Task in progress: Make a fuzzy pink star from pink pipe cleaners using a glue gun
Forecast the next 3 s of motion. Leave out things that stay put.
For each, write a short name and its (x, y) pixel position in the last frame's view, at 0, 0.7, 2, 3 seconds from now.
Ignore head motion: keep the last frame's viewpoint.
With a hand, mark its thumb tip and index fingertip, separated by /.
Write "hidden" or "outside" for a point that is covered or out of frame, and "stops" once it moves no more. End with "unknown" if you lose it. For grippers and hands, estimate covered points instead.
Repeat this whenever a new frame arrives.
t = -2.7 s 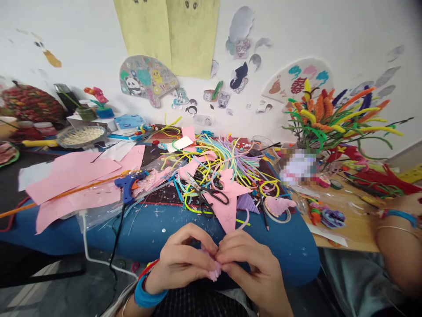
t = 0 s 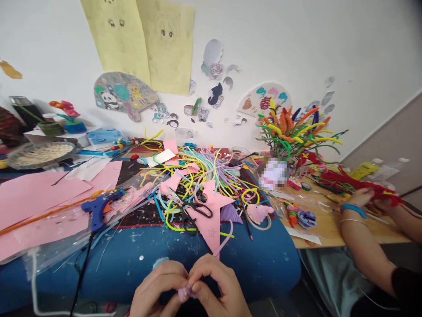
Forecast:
fuzzy pink pipe cleaner star: (185, 292) (161, 310) (58, 256) (68, 306)
blue hot glue gun: (99, 209) (99, 209) (115, 199) (168, 253)
left hand: (184, 291)/(187, 290) (155, 315)/(163, 311) (54, 247)/(51, 247) (72, 307)/outside
right hand: (193, 288)/(187, 291) (163, 292)/(163, 302) (115, 208)/(121, 205) (189, 257)/(155, 282)

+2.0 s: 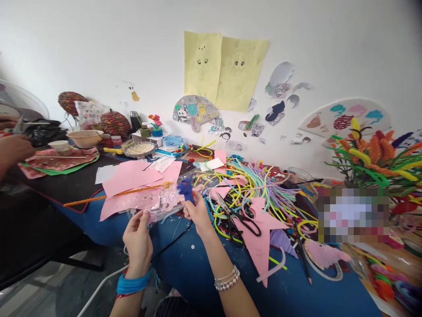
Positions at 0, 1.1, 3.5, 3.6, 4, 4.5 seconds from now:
fuzzy pink pipe cleaner star: (148, 218) (173, 253) (173, 272) (162, 267) (164, 270) (188, 251)
blue hot glue gun: (187, 189) (229, 249) (219, 268) (218, 266) (188, 197) (173, 195)
left hand: (149, 211)/(145, 211) (172, 255)/(175, 260) (165, 280)/(168, 281) (157, 280)/(153, 283) (161, 284)/(155, 286) (184, 261)/(185, 269)
right hand: (186, 197)/(188, 195) (249, 261)/(214, 270) (243, 278)/(216, 294) (241, 277)/(214, 289) (187, 209)/(191, 199) (183, 204)/(182, 195)

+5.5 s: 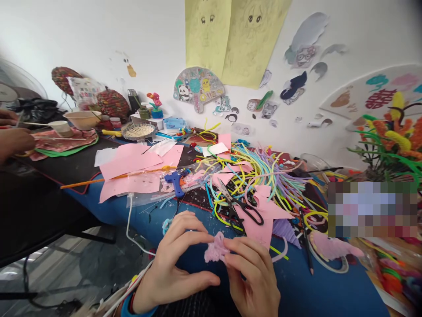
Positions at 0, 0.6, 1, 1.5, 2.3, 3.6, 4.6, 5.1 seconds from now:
fuzzy pink pipe cleaner star: (217, 249) (216, 255) (215, 256) (215, 255) (214, 257) (217, 256) (226, 256) (225, 257)
left hand: (220, 287)/(213, 242) (214, 262)/(215, 247) (201, 254)/(216, 252) (195, 251)/(211, 256) (199, 252)/(213, 250) (208, 256)/(205, 268) (216, 258)/(220, 257) (214, 257)/(220, 255)
right hand: (232, 261)/(226, 260) (233, 262)/(226, 261) (232, 261)/(225, 261) (229, 263)/(223, 263) (227, 269)/(221, 265) (223, 273)/(219, 279) (228, 274)/(221, 282) (228, 274)/(222, 281)

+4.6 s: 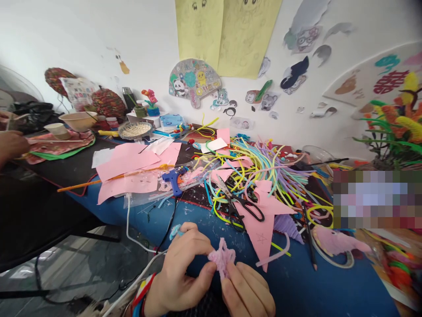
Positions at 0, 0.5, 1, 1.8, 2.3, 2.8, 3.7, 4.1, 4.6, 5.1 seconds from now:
fuzzy pink pipe cleaner star: (222, 258) (221, 259) (226, 252) (224, 243) (221, 246) (219, 238) (233, 238) (229, 241) (228, 250) (226, 244)
left hand: (211, 260)/(215, 259) (209, 260)/(215, 257) (211, 256)/(224, 246) (220, 244)/(222, 249) (217, 242)/(219, 249) (222, 243)/(220, 249) (198, 221)/(197, 245) (226, 240)/(228, 239) (230, 255)/(231, 254) (233, 242)/(224, 241)
right hand: (224, 276)/(217, 285) (224, 277)/(218, 284) (226, 258)/(217, 272) (235, 249)/(236, 246) (231, 244)/(231, 240) (231, 245)/(234, 241) (236, 240)/(238, 237) (232, 247)/(234, 244) (234, 256)/(228, 252) (278, 258)/(268, 253)

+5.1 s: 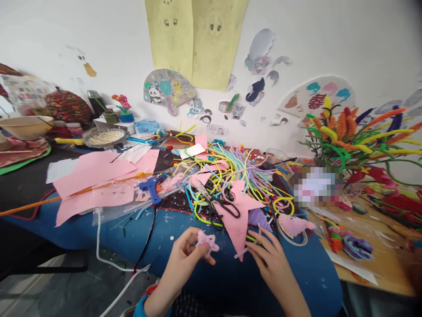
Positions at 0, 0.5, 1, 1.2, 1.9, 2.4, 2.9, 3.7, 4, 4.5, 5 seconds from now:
fuzzy pink pipe cleaner star: (206, 243) (213, 240) (209, 242) (210, 243) (211, 242) (210, 242) (213, 245) (218, 240) (221, 252) (222, 253) (223, 247)
short pale pink pipe cleaner: (254, 244) (228, 236) (223, 248) (221, 247) (219, 244) hidden hidden (232, 251) (237, 252) (239, 254) (237, 251)
left hand: (212, 240)/(204, 241) (217, 239)/(210, 238) (212, 242)/(208, 236) (212, 243)/(212, 241) (212, 244)/(212, 244) (214, 241)/(217, 242) (217, 242)/(219, 241) (215, 239)/(216, 243) (217, 243)/(220, 250) (226, 260)/(226, 247) (226, 248)/(225, 241)
right hand: (253, 249)/(245, 246) (245, 243)/(236, 241) (227, 253)/(222, 237) (225, 249)/(219, 239) (220, 251)/(217, 246) (220, 249)/(217, 246) (223, 247)/(218, 247) (224, 244)/(220, 247) (228, 244)/(224, 249) (229, 247)/(226, 252) (235, 248)/(227, 248)

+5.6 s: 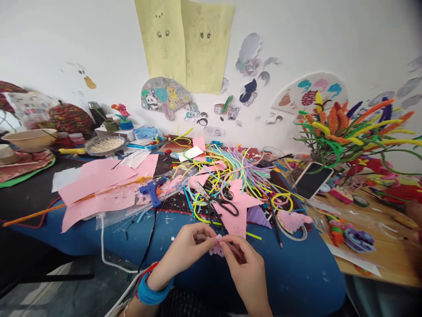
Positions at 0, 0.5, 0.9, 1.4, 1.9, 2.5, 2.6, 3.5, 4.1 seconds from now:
fuzzy pink pipe cleaner star: (217, 247) (216, 253) (218, 252) (219, 265) (220, 246) (222, 250) (222, 245) (220, 241) (220, 239)
left hand: (221, 238)/(219, 243) (215, 246)/(216, 249) (217, 241)/(219, 248) (216, 251)/(218, 258) (219, 240)/(224, 245) (220, 240)/(221, 251) (219, 239)/(222, 246) (220, 237)/(222, 239) (216, 235)/(220, 241)
right hand: (224, 243)/(220, 241) (222, 245)/(217, 248) (224, 247)/(219, 248) (226, 253)/(224, 260) (228, 249)/(223, 254) (227, 248)/(226, 254) (226, 248)/(226, 253) (225, 243)/(225, 249) (220, 247)/(214, 248)

